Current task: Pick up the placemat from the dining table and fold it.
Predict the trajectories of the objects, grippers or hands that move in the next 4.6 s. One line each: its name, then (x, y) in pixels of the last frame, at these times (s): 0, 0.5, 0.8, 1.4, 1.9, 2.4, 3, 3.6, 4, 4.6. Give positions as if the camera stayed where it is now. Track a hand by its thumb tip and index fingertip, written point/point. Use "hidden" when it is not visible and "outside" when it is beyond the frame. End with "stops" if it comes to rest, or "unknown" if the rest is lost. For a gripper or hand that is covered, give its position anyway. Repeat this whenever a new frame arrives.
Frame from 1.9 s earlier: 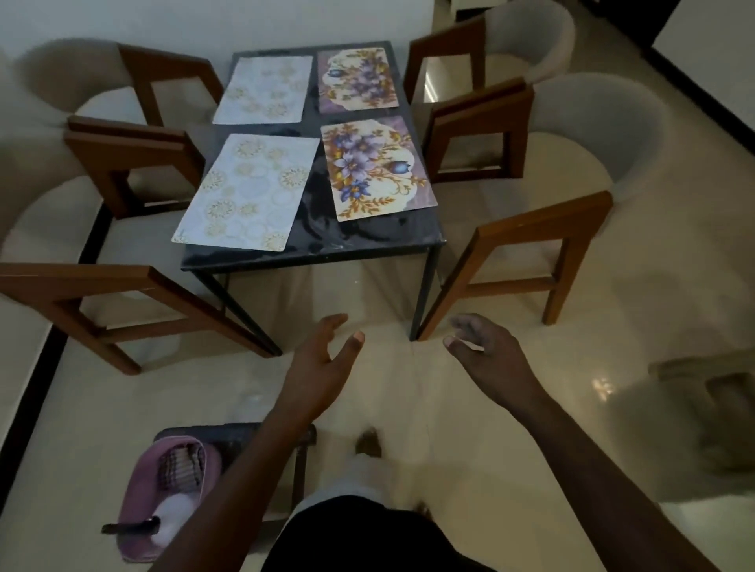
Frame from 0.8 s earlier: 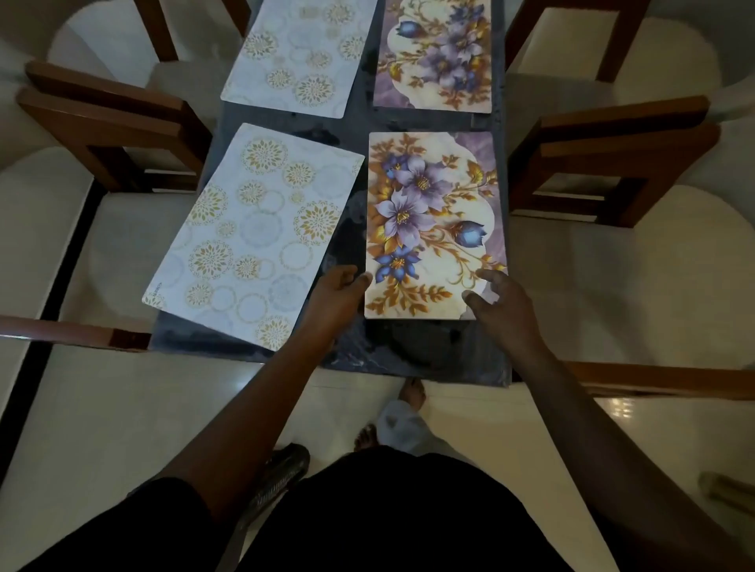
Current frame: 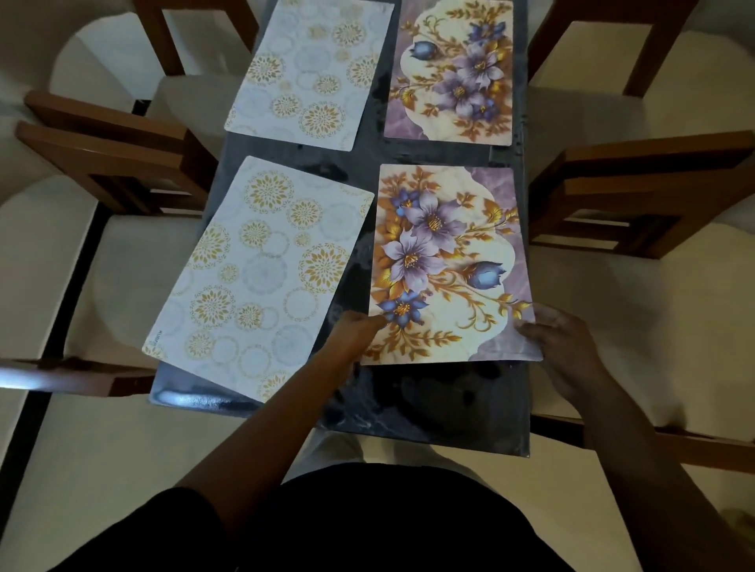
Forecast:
purple floral placemat: (449, 259) (323, 271) (287, 280) (287, 282) (291, 293) (291, 293) (291, 293) (291, 293) (291, 293) hidden
purple floral placemat: (453, 68) (453, 68) (453, 68) (453, 68) (453, 68) (452, 65) (451, 68) (398, 115) (293, 239) (264, 279)
left hand: (385, 315)/(376, 326) (211, 298)/(213, 282) (177, 301)/(180, 292) (184, 290)/(171, 276) (294, 203)/(292, 193) (388, 116)/(394, 117) (400, 126)/(400, 127) (322, 122)/(328, 128) (208, 260)/(210, 248) (178, 293)/(180, 287)
right hand: (515, 317)/(513, 310) (334, 357)/(342, 334) (284, 357)/(301, 341) (281, 341)/(303, 355) (408, 250)/(409, 252) (497, 132)/(502, 139) (493, 130)/(499, 130) (439, 183)/(444, 166) (300, 338)/(314, 323) (266, 377)/(278, 373)

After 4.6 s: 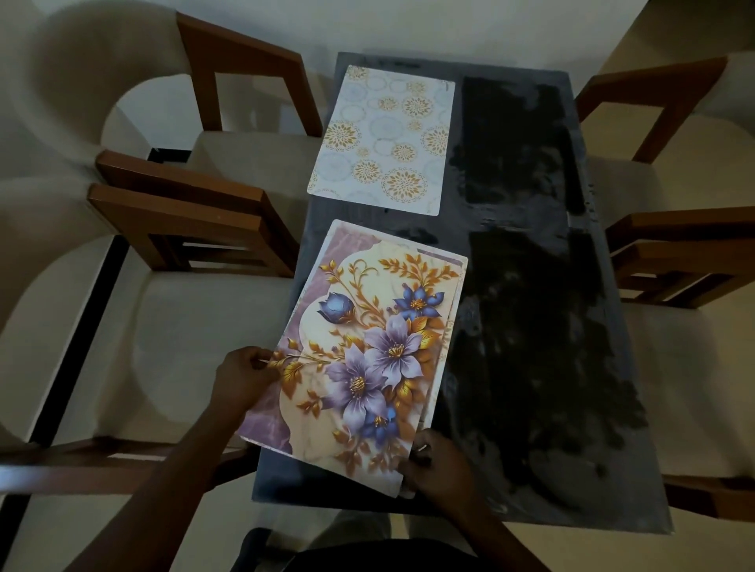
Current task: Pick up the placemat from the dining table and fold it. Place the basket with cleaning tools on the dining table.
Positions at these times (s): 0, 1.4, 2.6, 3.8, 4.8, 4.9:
white placemat with gold circles: (386, 136) (386, 131) (361, 353) (351, 343) stops
left hand: (278, 368)/(278, 361) (322, 175)/(320, 170) (247, 434)/(249, 418) (346, 531)/(320, 512) outside outside
right hand: (394, 464)/(405, 458) (437, 202)/(443, 202) (421, 421)/(429, 403) (433, 480)/(428, 471) outside outside

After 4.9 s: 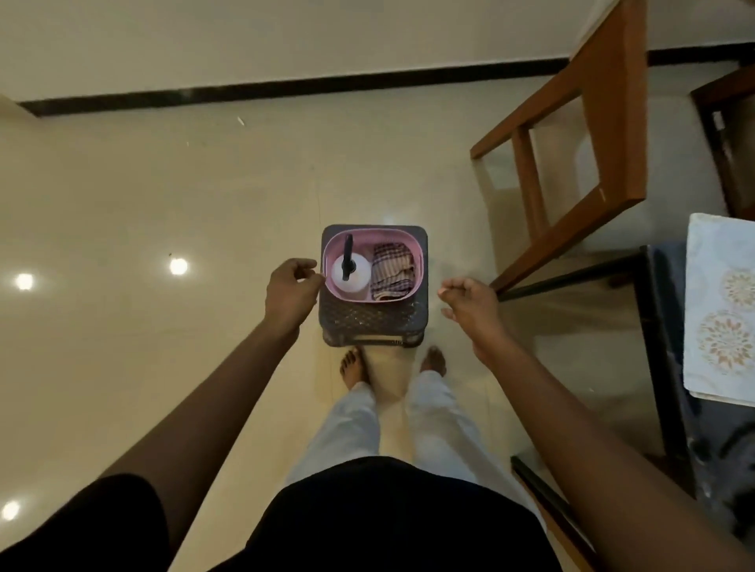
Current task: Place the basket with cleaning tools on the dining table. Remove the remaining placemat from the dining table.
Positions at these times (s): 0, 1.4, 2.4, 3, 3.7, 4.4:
white placemat with gold circles: (725, 309) (725, 309) (725, 309) (725, 309) (725, 309) outside
pink plastic basket: (373, 265) (451, 259) outside outside outside outside
left hand: (325, 276)/(318, 266) (390, 239)/(409, 237) outside outside outside outside/(746, 225)
right hand: (442, 292)/(442, 287) (509, 282)/(509, 278) outside outside outside outside

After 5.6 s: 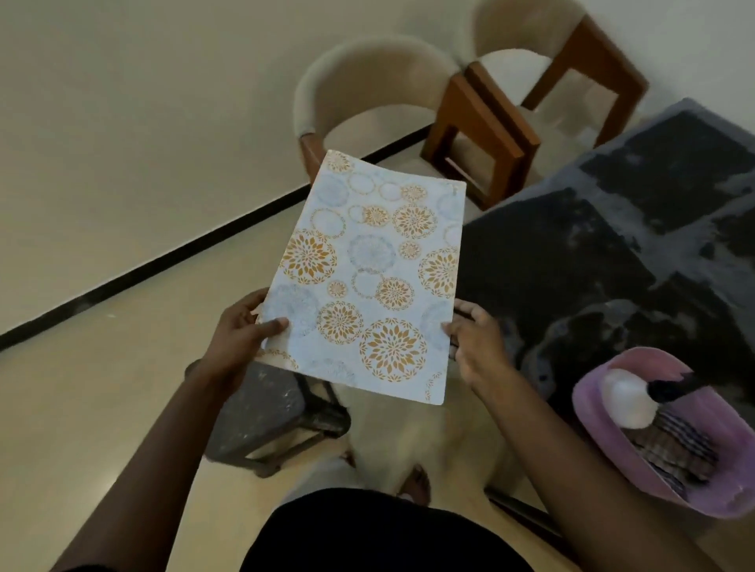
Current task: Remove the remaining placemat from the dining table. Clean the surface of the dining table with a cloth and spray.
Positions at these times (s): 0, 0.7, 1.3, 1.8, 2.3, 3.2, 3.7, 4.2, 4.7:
white placemat with gold circles: (368, 271) (229, 375) (248, 382) (247, 363) (247, 363) (247, 363) hidden hidden hidden
white spray bottle with black nozzle: (637, 396) (637, 396) (637, 396) (637, 396) (637, 396) (637, 396) (645, 396) (676, 395) outside
checkered cloth: (678, 446) (678, 446) (678, 446) (678, 446) (678, 446) (678, 446) (679, 443) (678, 442) outside
left hand: (286, 322)/(283, 293) (181, 466)/(169, 450) (214, 463)/(204, 455) (207, 419)/(197, 414) (300, 373)/(300, 355) (633, 421)/(643, 377) (661, 409)/(698, 349) (749, 392)/(750, 386) outside
right hand: (445, 328)/(447, 308) (299, 382)/(292, 367) (309, 386)/(305, 377) (278, 387)/(281, 374) (331, 385)/(335, 370) (690, 459)/(688, 439) (635, 436)/(660, 415) (684, 429)/(688, 411) outside

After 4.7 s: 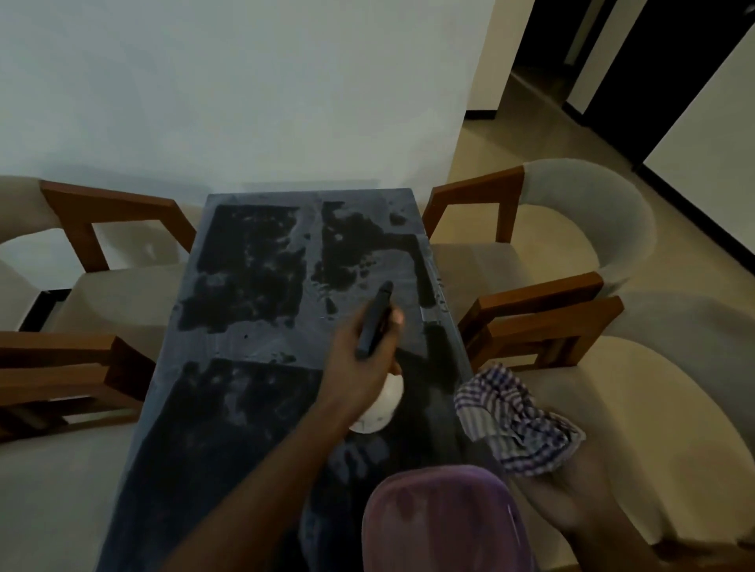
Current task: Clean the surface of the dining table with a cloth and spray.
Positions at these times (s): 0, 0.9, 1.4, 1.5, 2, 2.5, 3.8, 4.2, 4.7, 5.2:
white spray bottle with black nozzle: (377, 377) (358, 256) (353, 252) (352, 249) (350, 242) (357, 244) (307, 295) (265, 285) (247, 278) (245, 271)
checkered cloth: (517, 421) (406, 224) (411, 202) (399, 195) (403, 192) (386, 218) (413, 244) (341, 285) (301, 244) (356, 213)
left hand: (396, 314)/(400, 323) (383, 208)/(379, 223) (384, 211)/(382, 214) (382, 208)/(380, 212) (375, 197)/(371, 206) (378, 200)/(376, 208) (338, 242)/(335, 246) (297, 232)/(295, 241) (276, 226)/(274, 237) (273, 221)/(273, 228)
right hand: (581, 448)/(551, 417) (394, 230)/(396, 227) (403, 208)/(404, 200) (390, 202)/(392, 193) (396, 200)/(395, 194) (377, 239)/(367, 230) (388, 255)/(395, 240) (344, 308)/(333, 288) (286, 265)/(285, 253) (338, 221)/(346, 211)

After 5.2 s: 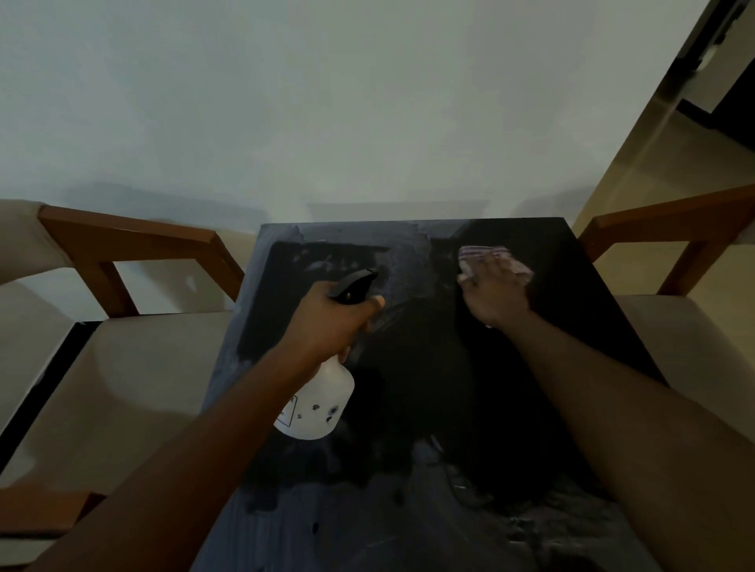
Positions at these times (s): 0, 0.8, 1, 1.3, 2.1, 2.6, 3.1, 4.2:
white spray bottle with black nozzle: (319, 387) (321, 346) (316, 342) (321, 344) (210, 476) (211, 408) (189, 380) (157, 455)
checkered cloth: (492, 264) (496, 228) (393, 229) (383, 277) (375, 372) (396, 250) (266, 238) (315, 254)
left hand: (376, 296)/(373, 306) (380, 268)/(373, 274) (377, 260)/(373, 264) (380, 258)/(376, 268) (271, 344)/(265, 369) (261, 301)/(258, 304) (231, 276)/(232, 274) (232, 328)/(227, 344)
right hand: (463, 278)/(471, 259) (465, 231)/(476, 217) (370, 254)/(371, 246) (373, 309)/(363, 297) (364, 423)/(350, 385) (380, 265)/(380, 249) (250, 262)/(247, 258) (294, 271)/(296, 251)

